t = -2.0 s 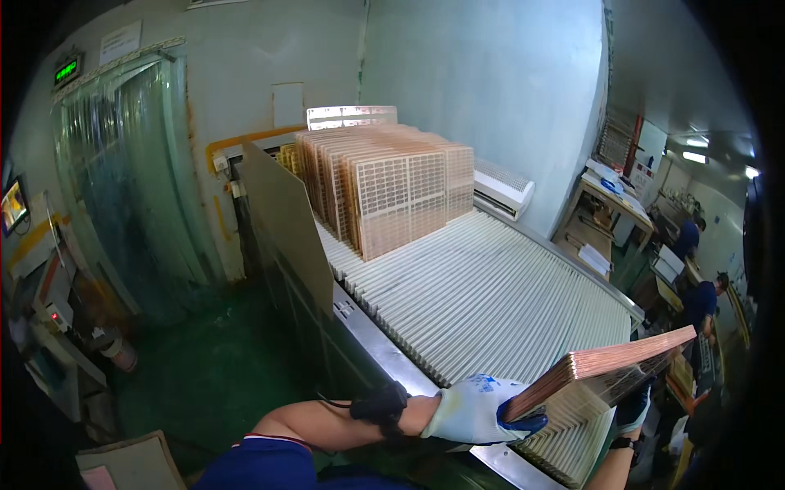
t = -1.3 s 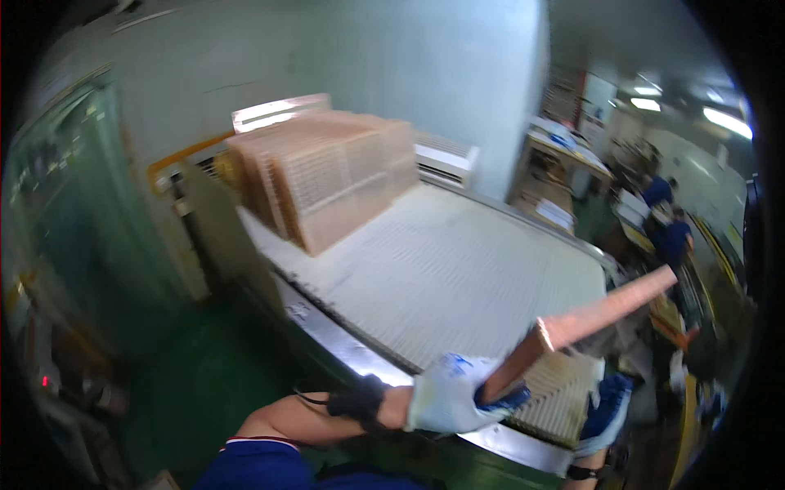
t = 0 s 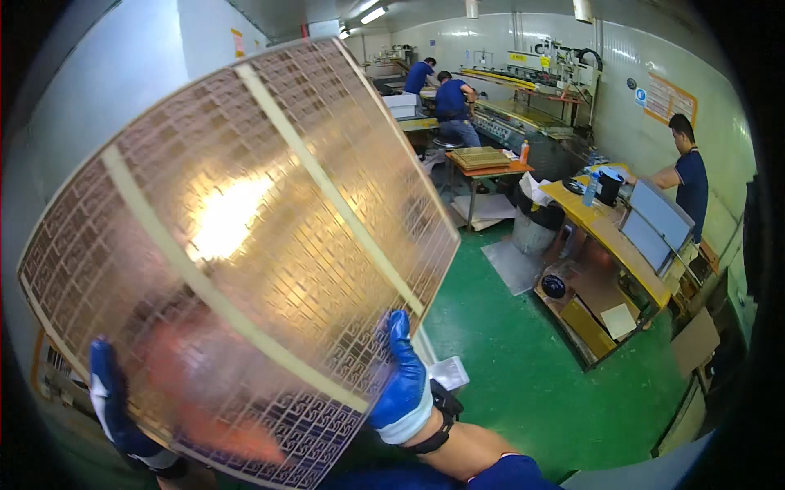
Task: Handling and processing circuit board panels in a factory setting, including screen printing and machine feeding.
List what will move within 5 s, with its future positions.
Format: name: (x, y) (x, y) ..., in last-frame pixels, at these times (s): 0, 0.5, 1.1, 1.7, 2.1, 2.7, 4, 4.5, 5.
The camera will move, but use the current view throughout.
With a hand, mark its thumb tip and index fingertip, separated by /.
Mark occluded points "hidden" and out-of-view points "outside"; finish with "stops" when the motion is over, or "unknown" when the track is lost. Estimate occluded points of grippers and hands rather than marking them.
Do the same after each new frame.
stack of copper circuit panels with fine grid pattern: (245, 263) (540, 251) (527, 282) (493, 234) (448, 196) (405, 154) (354, 117) (346, 112) (347, 108)
left hand: (105, 378)/(99, 338) (465, 222)/(469, 220) (498, 263)/(503, 269) (470, 235)/(471, 239) (425, 203)/(428, 204) (392, 154)/(391, 160) (344, 118)/(347, 119) (337, 112)/(339, 113) (336, 108)/(339, 109)
right hand: (397, 322)/(362, 309) (583, 266)/(567, 256) (555, 291)/(548, 290) (508, 228)/(505, 231) (461, 186)/(461, 190) (413, 151)/(415, 152) (359, 115)/(360, 116) (353, 110)/(353, 113) (354, 106)/(353, 108)

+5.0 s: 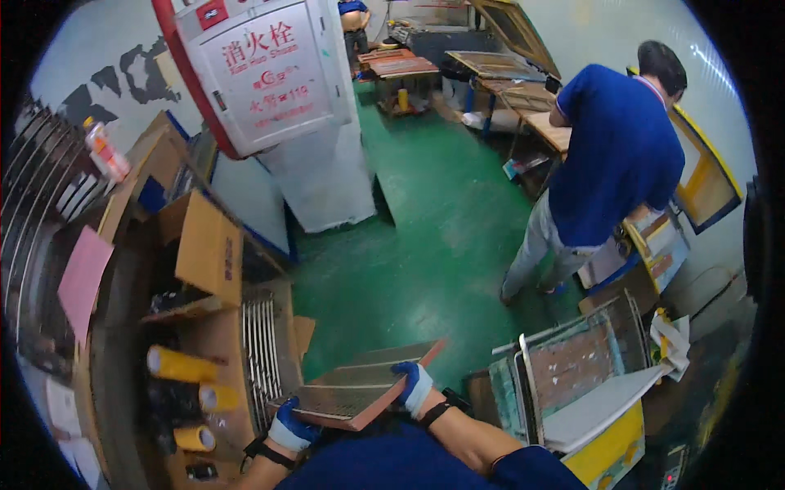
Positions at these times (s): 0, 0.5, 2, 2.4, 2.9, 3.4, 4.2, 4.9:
stack of copper circuit panels with fine grid pattern: (358, 385) (373, 259) (504, 76) (517, 88) (517, 102) (525, 103) stops
stack of copper circuit panels with large square pattern: (549, 130) (549, 130) (549, 130) (549, 130) (549, 130) (549, 130) (568, 140) (567, 132)
left hand: (299, 399)/(316, 393) (329, 257)/(341, 261) (480, 62)/(484, 68) (495, 75)/(500, 84) (490, 94)/(492, 104) (501, 94)/(502, 103) (508, 87)/(506, 94) (580, 121)/(580, 122)
right hand: (397, 367)/(392, 371) (413, 254)/(411, 256) (523, 87)/(522, 86) (530, 101)/(529, 100) (533, 118)/(531, 118) (542, 120)/(542, 127) (540, 120)/(546, 127) (545, 138)/(543, 137)

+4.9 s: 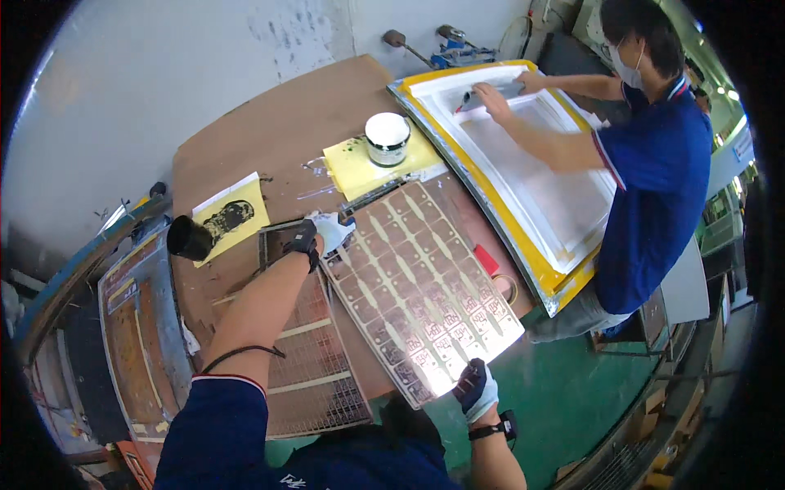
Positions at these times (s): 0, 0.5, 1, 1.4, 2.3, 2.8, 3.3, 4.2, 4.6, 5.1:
stack of copper circuit panels with large square pattern: (420, 292) (416, 291) (419, 290) (355, 326) (287, 353) (289, 357) (292, 361) (291, 366) (289, 375) (287, 405)
left hand: (354, 226)/(335, 219) (360, 217)/(346, 234) (354, 205)/(342, 228) (283, 228)/(279, 247) (243, 270)/(242, 273) (240, 276)/(239, 284) (238, 279)/(233, 294) (232, 272)/(226, 289) (228, 271)/(222, 289) (216, 276)/(215, 294)
right hand: (477, 365)/(470, 367) (461, 365)/(458, 371) (477, 376)/(474, 368) (406, 431)/(407, 418) (332, 428)/(323, 419) (327, 428)/(323, 413) (336, 432)/(334, 418) (345, 447)/(341, 430) (304, 462)/(304, 444) outside/(323, 488)

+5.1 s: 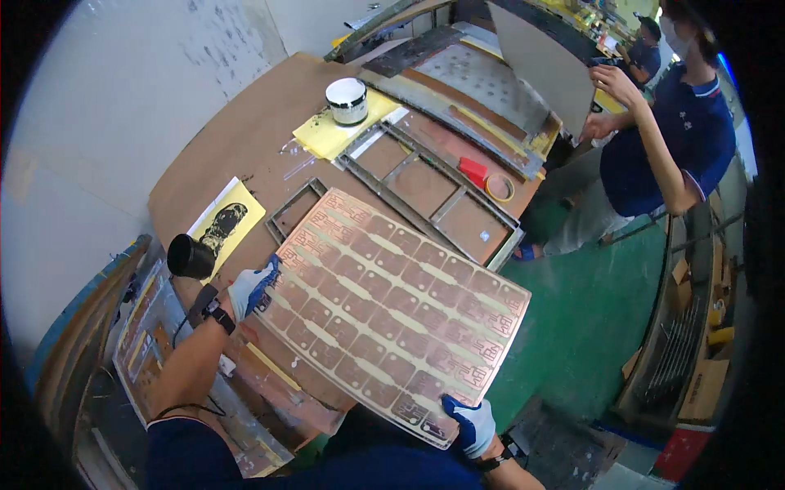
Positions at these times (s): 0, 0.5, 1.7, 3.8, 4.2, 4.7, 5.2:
stack of copper circuit panels with large square pattern: (390, 312) (401, 284) (425, 220) (424, 222) (424, 222) hidden hidden
left hand: (275, 262)/(277, 281) (267, 233)/(267, 262) (338, 194)/(316, 179) (479, 367)/(482, 350) (636, 363)/(635, 356) (672, 325)/(665, 333) (703, 304)/(702, 307)
right hand: (449, 402)/(446, 394) (478, 378)/(475, 364) (472, 309)/(467, 298) (620, 343)/(602, 324) (683, 342)/(676, 322) (692, 329)/(689, 315) (718, 303)/(715, 290)

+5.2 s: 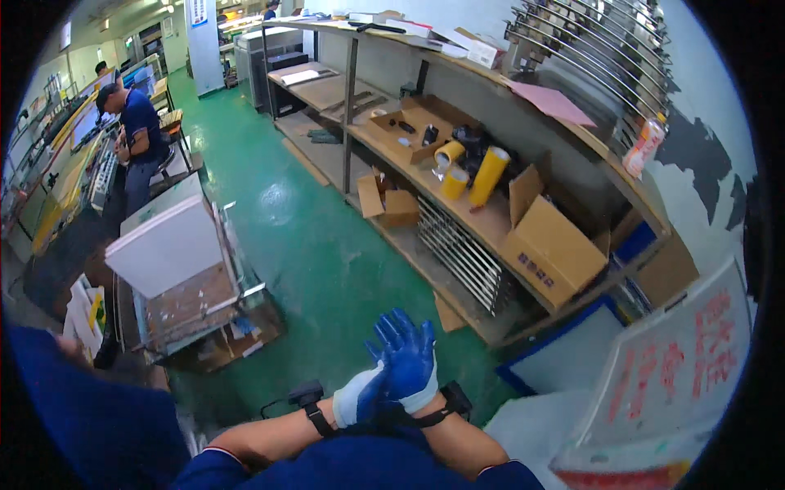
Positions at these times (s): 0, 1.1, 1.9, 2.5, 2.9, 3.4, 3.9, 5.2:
left hand: (394, 384)/(405, 367) (342, 168)/(345, 163) (286, 113)/(284, 117) (263, 97)/(266, 99) (242, 83)/(246, 84) (230, 73)/(231, 76) (224, 71)/(225, 73) (208, 63)/(211, 62)
right hand: (424, 327)/(394, 314) (344, 138)/(337, 142) (287, 105)/(276, 115) (254, 97)/(262, 95) (228, 91)/(227, 88) (219, 86)/(219, 90) (217, 80)/(216, 83) (211, 64)/(210, 67)

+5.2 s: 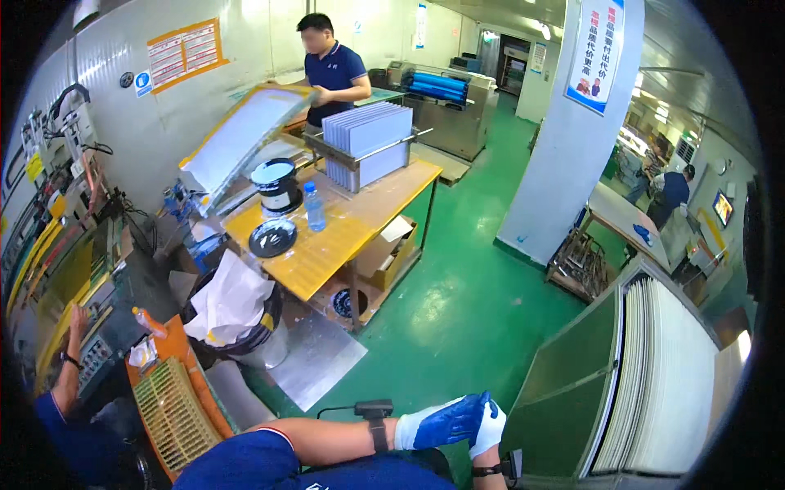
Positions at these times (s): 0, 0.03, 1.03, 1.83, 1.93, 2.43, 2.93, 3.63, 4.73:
blue and white work glove: (442, 424) (448, 416) (543, 245) (579, 226) (591, 219) (603, 206) (628, 219) (667, 243) (708, 295)
left hand: (462, 410)/(483, 403) (467, 402)/(487, 395) (561, 225)/(569, 240) (572, 201)/(573, 207) (572, 197)/(571, 202) (605, 204)/(606, 211) (631, 219)/(632, 222) (668, 244)/(667, 246) (708, 296)/(709, 298)
right hand: (486, 395)/(473, 399) (488, 388)/(476, 394) (560, 243)/(559, 248) (599, 228)/(598, 234) (600, 214)/(599, 220) (608, 203)/(608, 206) (646, 217)/(650, 223) (672, 249)/(669, 243) (708, 296)/(708, 295)

